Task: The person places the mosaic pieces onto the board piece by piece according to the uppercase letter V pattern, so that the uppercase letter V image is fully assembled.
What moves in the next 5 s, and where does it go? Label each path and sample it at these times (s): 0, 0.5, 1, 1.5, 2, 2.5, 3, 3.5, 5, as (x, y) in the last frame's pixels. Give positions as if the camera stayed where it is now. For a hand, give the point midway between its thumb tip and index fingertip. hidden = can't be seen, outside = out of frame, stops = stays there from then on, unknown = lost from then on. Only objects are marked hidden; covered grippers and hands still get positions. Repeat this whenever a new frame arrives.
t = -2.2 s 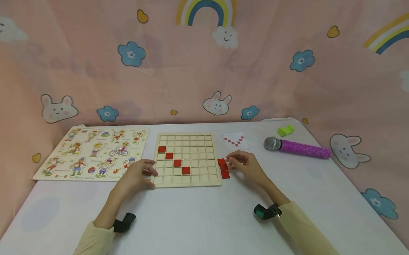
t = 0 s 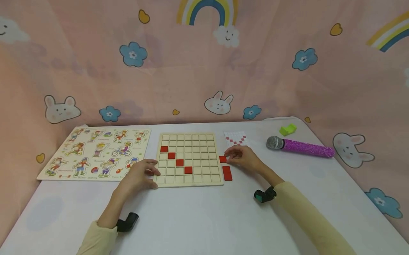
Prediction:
red square mosaic tile: (223, 159) (224, 158) (224, 158) (218, 157) (210, 159) (204, 161) (200, 162) (199, 163) (197, 162)
right hand: (232, 158) (233, 155) (234, 154) (229, 155) (220, 156) (213, 158) (209, 159) (208, 158) (237, 170)

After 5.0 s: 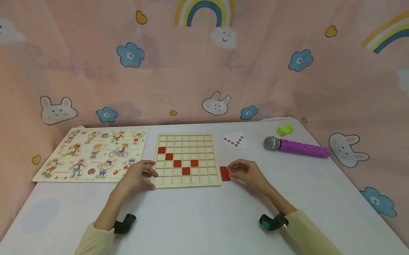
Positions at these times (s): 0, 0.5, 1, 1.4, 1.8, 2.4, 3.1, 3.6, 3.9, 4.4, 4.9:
red square mosaic tile: (226, 178) (226, 178) (224, 180) (226, 179) (224, 172) (217, 163) (210, 155) (208, 155) (207, 155) (205, 155) (203, 156)
right hand: (234, 170) (235, 173) (233, 178) (234, 177) (233, 170) (226, 161) (219, 153) (216, 154) (215, 153) stops

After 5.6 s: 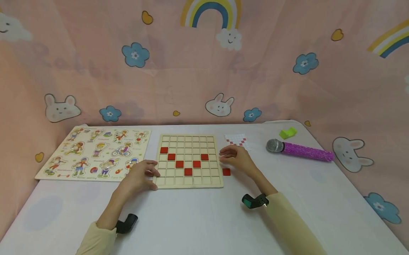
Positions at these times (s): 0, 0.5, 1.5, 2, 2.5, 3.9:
red square mosaic tile: (226, 171) (226, 171) (229, 164) (223, 158) (219, 152) (212, 151)
right hand: (226, 155) (235, 170) (238, 162) (232, 156) (227, 150) unknown

